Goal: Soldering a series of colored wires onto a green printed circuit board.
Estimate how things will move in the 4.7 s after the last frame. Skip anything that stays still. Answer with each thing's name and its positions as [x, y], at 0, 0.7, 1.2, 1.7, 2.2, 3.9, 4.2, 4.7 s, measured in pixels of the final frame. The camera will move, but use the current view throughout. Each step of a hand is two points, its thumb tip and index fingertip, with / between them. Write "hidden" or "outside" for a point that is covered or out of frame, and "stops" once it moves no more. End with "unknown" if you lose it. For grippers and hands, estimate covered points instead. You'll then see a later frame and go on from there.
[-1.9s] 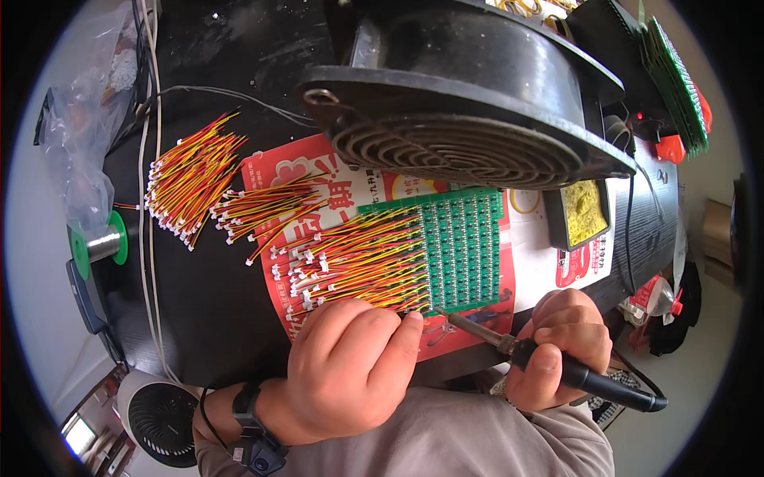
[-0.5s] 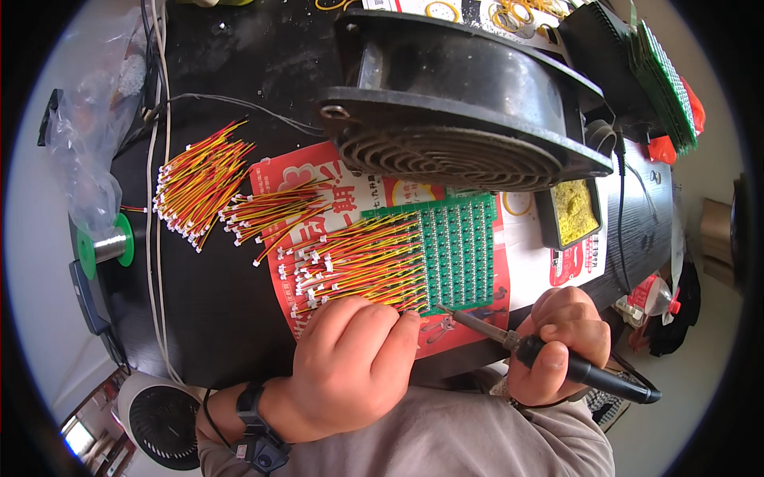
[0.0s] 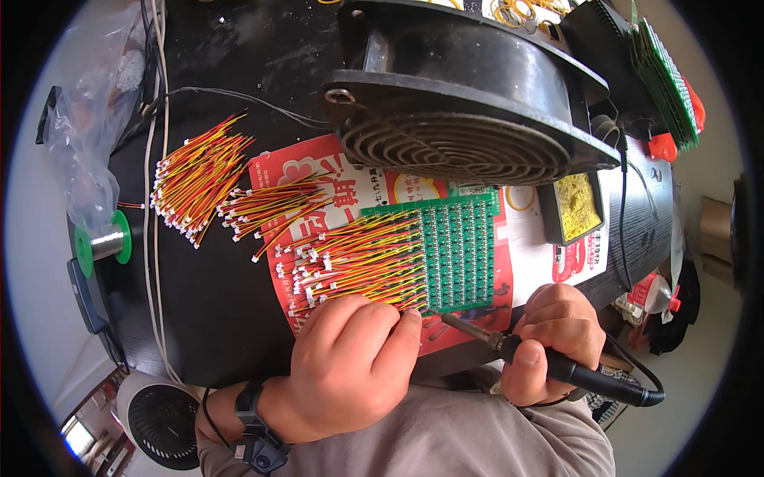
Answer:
black-handled soldering iron: [547, 359] [551, 360] [628, 322] [642, 228] [639, 232] [647, 300] [613, 326] [564, 318]
green circuit board with attached wires: [431, 259] [431, 259] [435, 261] [432, 268] [432, 277] [412, 290] stops
red and yellow connector wire: hidden hidden hidden hidden hidden [350, 305] [397, 267] [378, 273]
left hand: [394, 326]/[406, 318] [394, 326]/[405, 317] [384, 324]/[396, 307] [394, 336]/[403, 292] [400, 342]/[400, 297] [303, 311]/[308, 309] [375, 268]/[387, 251] [362, 279]/[370, 253]
right hand: [505, 344]/[526, 332] [512, 349]/[538, 331] [614, 349]/[638, 306] [609, 232]/[636, 195] [622, 267]/[644, 210] [654, 339]/[656, 286] [617, 342]/[620, 291] [520, 327]/[549, 285]

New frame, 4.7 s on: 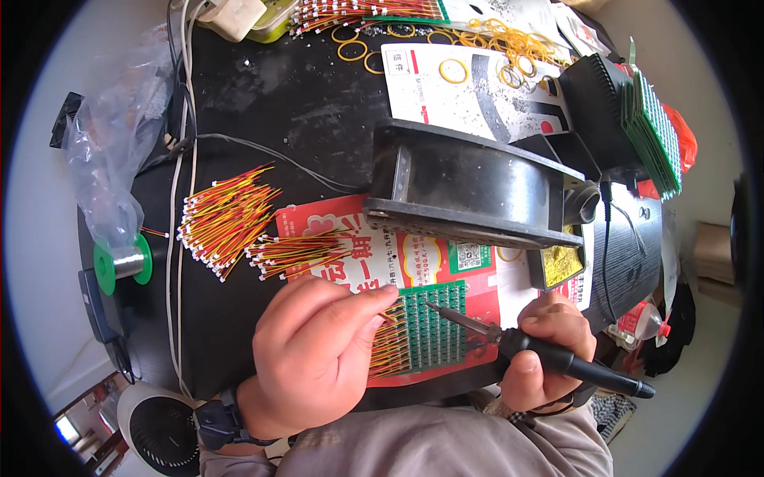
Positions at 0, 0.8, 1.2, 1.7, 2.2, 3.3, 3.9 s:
black-handled soldering iron: [540, 351] [529, 349] [523, 349] stops
red and yellow connector wire: [387, 314] [401, 305] [403, 298] [402, 298] [402, 298] [406, 305] [406, 304]
left hand: [373, 317]/[381, 297] [386, 316]/[400, 305] [381, 314]/[395, 301] [380, 315]/[394, 302] [380, 316]/[394, 301] [383, 320]/[398, 309] [385, 322]/[399, 309]
right hand: [503, 358]/[528, 324] [485, 353]/[514, 319] [478, 353]/[510, 321] [472, 354]/[505, 321] [475, 350]/[507, 317] [484, 354]/[513, 322] [482, 354]/[510, 322]

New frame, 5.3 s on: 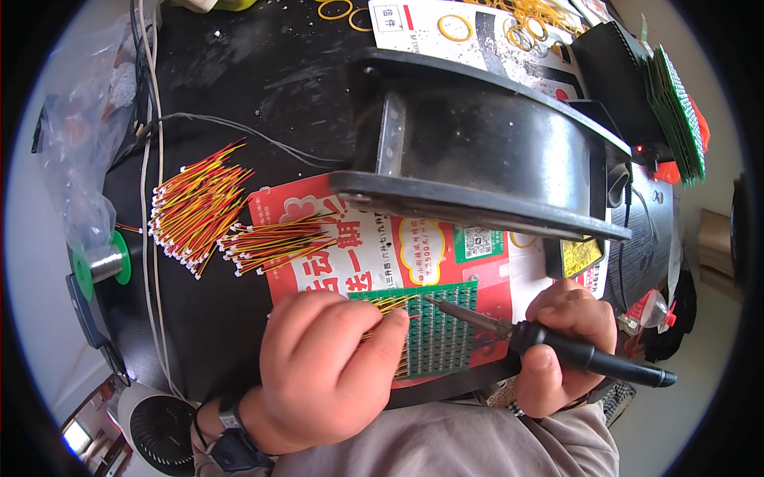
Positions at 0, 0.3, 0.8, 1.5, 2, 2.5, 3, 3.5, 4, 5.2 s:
right hand: [515, 355]/[546, 316] [508, 348]/[537, 316] [503, 350]/[533, 316] [509, 353]/[538, 315] [502, 355]/[533, 317] [516, 351]/[546, 314] [511, 351]/[540, 318] [504, 351]/[532, 319] [502, 353]/[532, 319] [502, 347]/[527, 315]

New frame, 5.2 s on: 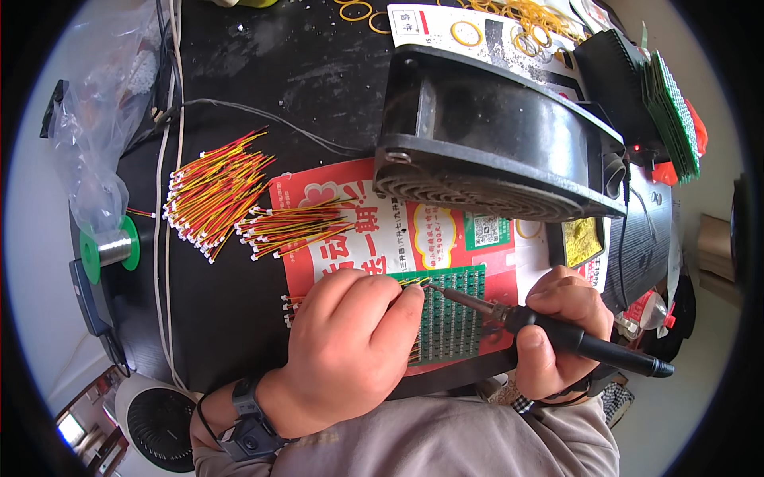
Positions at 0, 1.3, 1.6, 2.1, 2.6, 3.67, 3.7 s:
black-handled soldering iron: [552, 330] [579, 340] [581, 341] [569, 342] [558, 345] [544, 347] [544, 347]
red and yellow connector wire: hidden hidden [301, 255] [407, 332] [419, 320] [404, 292] [404, 292]
left hand: [398, 305]/[410, 293] [273, 262]/[269, 259] [273, 278]/[269, 276] [390, 333]/[399, 321] [402, 322]/[422, 303] [394, 310]/[409, 298] [394, 311]/[410, 297]
right hand: [510, 331]/[532, 301] [572, 355]/[581, 314] [573, 356]/[581, 315] [539, 352]/[565, 315] [516, 346]/[541, 317] [501, 347]/[529, 317] [501, 347]/[529, 316]

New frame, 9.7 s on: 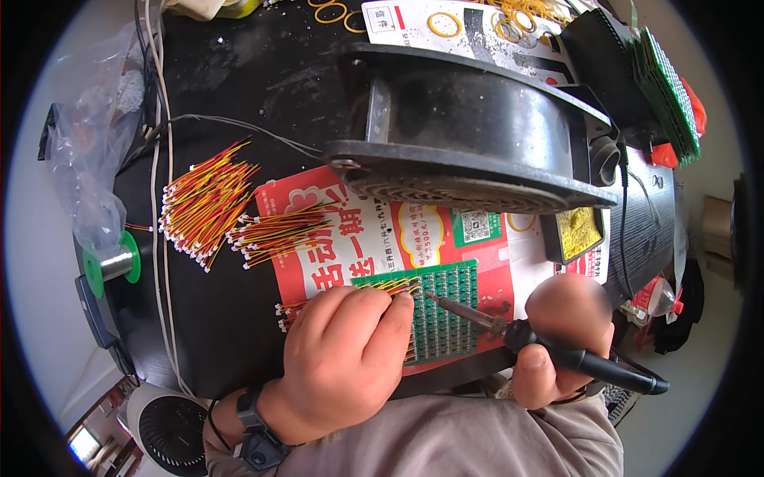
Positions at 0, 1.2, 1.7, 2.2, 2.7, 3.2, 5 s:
red and yellow connector wire: hidden [259, 262] [372, 318] [384, 326] [407, 312] [398, 297] [400, 294]
right hand: [508, 352]/[536, 315] [528, 349]/[554, 310] [521, 348]/[550, 314] [516, 348]/[544, 314] [511, 347]/[537, 315] [505, 347]/[533, 315] [504, 345]/[531, 314]

